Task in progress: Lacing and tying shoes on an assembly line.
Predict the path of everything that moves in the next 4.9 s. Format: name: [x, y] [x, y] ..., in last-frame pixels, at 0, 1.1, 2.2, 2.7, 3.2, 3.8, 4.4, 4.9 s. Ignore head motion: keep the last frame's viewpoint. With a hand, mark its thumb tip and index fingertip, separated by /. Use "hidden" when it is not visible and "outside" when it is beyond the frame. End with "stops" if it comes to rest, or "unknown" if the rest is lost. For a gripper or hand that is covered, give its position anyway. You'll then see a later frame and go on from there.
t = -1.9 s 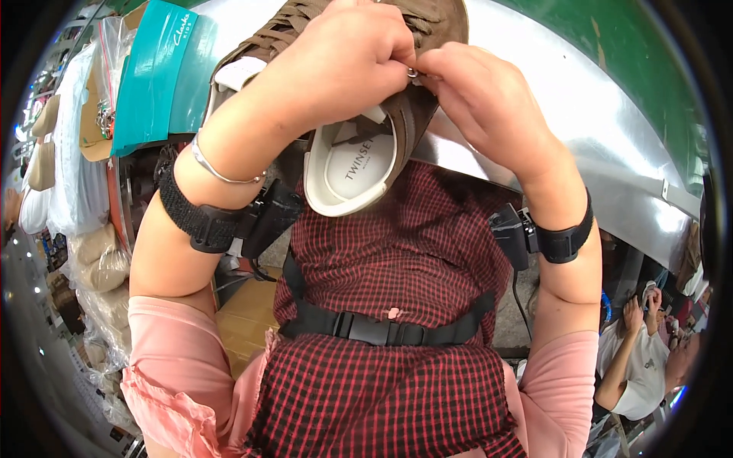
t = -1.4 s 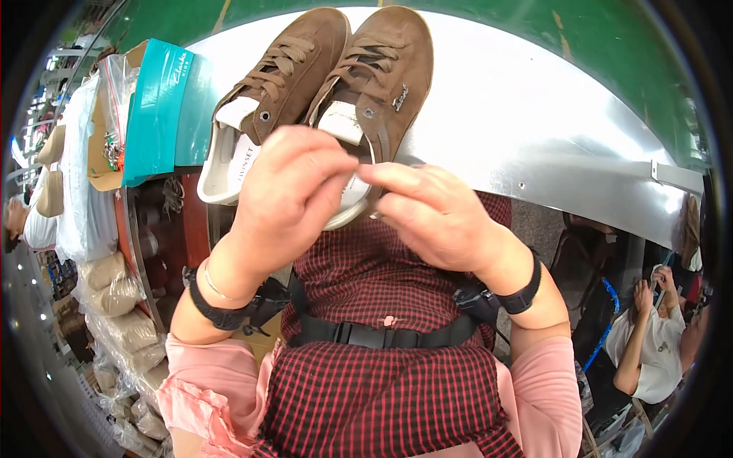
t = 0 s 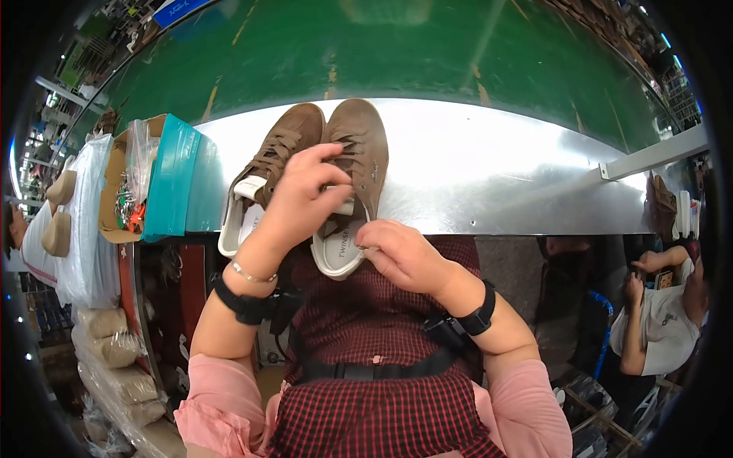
small white and metal shoe charm: hidden [366, 171] [359, 169] [358, 180] [369, 182] [372, 191] [375, 169] [368, 159]
left hand: [337, 190]/[337, 183] [341, 176]/[344, 166] [342, 177]/[342, 171] [343, 181]/[342, 176] [340, 184]/[342, 179] [344, 187]/[345, 181] [335, 195]/[331, 185] [336, 203]/[340, 175]
right hand: [371, 257]/[362, 244] [369, 174]/[369, 170] [363, 174]/[357, 169] [367, 187]/[366, 177] [370, 189]/[367, 175] [376, 198]/[369, 183] [370, 182]/[373, 165] [369, 208]/[378, 169]

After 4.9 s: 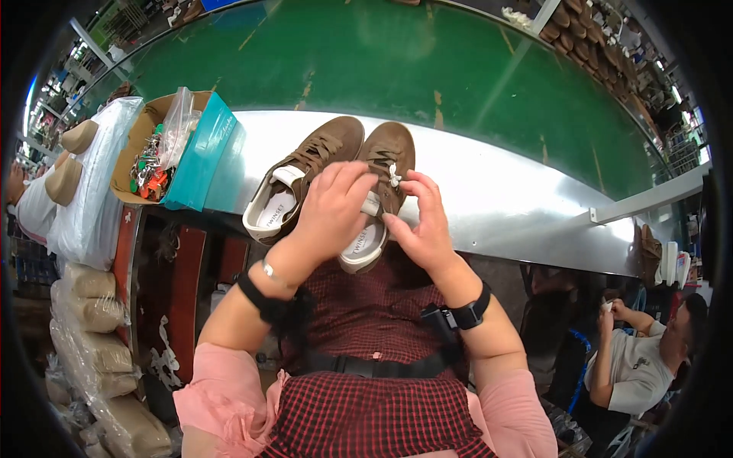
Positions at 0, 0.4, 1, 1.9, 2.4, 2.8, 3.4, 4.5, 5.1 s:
brown suede sneaker: [301, 174] [301, 174] [301, 174] [319, 166] [345, 163] [346, 165] [348, 165] [335, 169] [303, 56]
brown suede sneaker: [378, 192] [381, 193] [383, 187] [390, 181] [402, 163] [401, 162] [401, 160] [389, 177] [351, 67]
left hand: [359, 208]/[370, 183] [371, 188]/[370, 171] [401, 227]/[400, 214] [337, 211]/[324, 183] [384, 194]/[357, 183] [382, 182]/[358, 193] [386, 184]/[360, 192] [366, 203]/[348, 205] [329, 60]/[317, 68]
right hand: [387, 218]/[401, 185] [393, 209]/[405, 170] [395, 194]/[395, 177] [410, 175]/[409, 159] [387, 218]/[396, 184] [375, 216]/[388, 197] [381, 192]/[394, 182] [466, 168]/[462, 166] [460, 191]/[458, 188]

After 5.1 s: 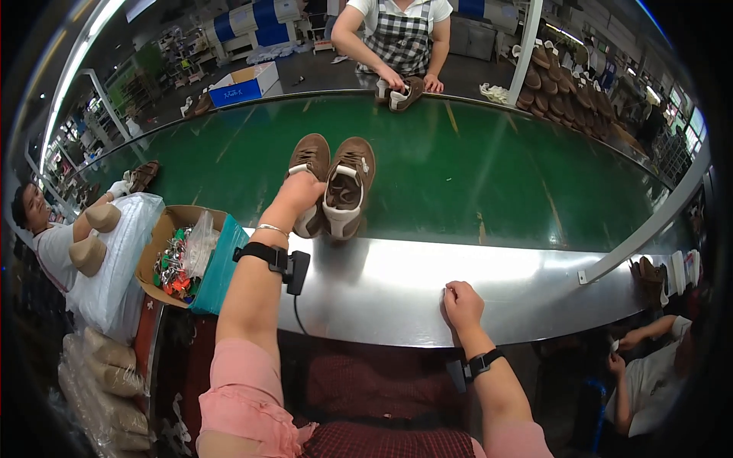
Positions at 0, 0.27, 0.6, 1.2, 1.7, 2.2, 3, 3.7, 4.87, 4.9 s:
brown suede sneaker: [307, 172] [261, 178] stops
brown suede sneaker: [348, 185] [313, 194] stops
brown suede sneaker with loose laces: hidden hidden hidden [137, 161] [137, 161] [172, 259] [171, 256] [393, 290] [411, 284] [412, 285]
brown suede sneaker with loose laces: hidden hidden hidden hidden [121, 219] [170, 232] [190, 227] [425, 262] [469, 289] [469, 289]
left hand: [327, 189]/[318, 194] [352, 262]/[350, 252] [292, 298]/[299, 300] [297, 291]/[301, 290] [177, 271]/[178, 268] [124, 256]/[127, 249] [137, 255]/[136, 248] [369, 289]/[356, 276] [385, 281]/[382, 271] [384, 281]/[381, 273]
right hand: [450, 290]/[449, 288] [452, 290]/[452, 287] [452, 286]/[451, 283] [454, 287]/[454, 284] [463, 282]/[463, 279] [468, 286]/[469, 284] [465, 293]/[465, 292] [427, 319]/[451, 288] [420, 352]/[415, 339] [421, 350]/[417, 338]

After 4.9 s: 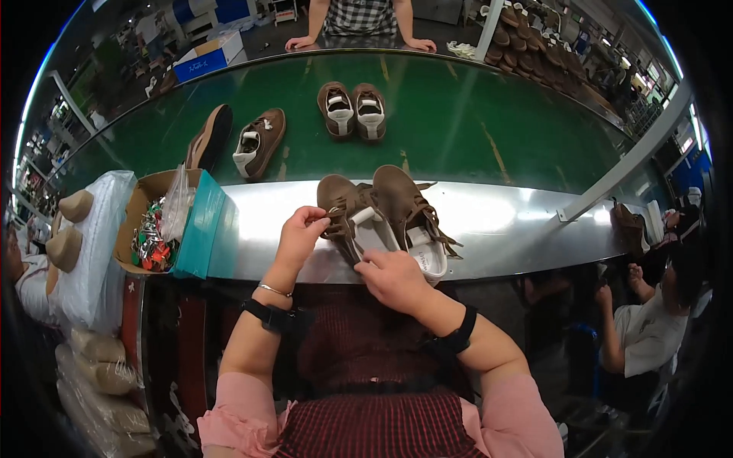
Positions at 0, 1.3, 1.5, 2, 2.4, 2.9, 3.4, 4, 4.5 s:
brown suede sneaker with loose laces: [354, 222] [355, 222] [353, 222] [358, 224] [354, 221] [358, 228] [361, 227] [356, 227] [370, 227]
left hand: [326, 220]/[324, 213] [334, 222]/[328, 218] [349, 254]/[346, 251] [337, 228]/[332, 226] [321, 222]/[315, 220] [331, 226]/[330, 220] [337, 231]/[337, 218] [322, 227]/[320, 220] [332, 212]/[334, 207]
right hand: [366, 284]/[359, 271] [365, 273]/[361, 267] [364, 272]/[361, 266] [364, 270]/[360, 267] [361, 271]/[358, 266] [345, 218]/[333, 207] [337, 219]/[339, 213] [341, 219]/[336, 214] [350, 217]/[348, 211]

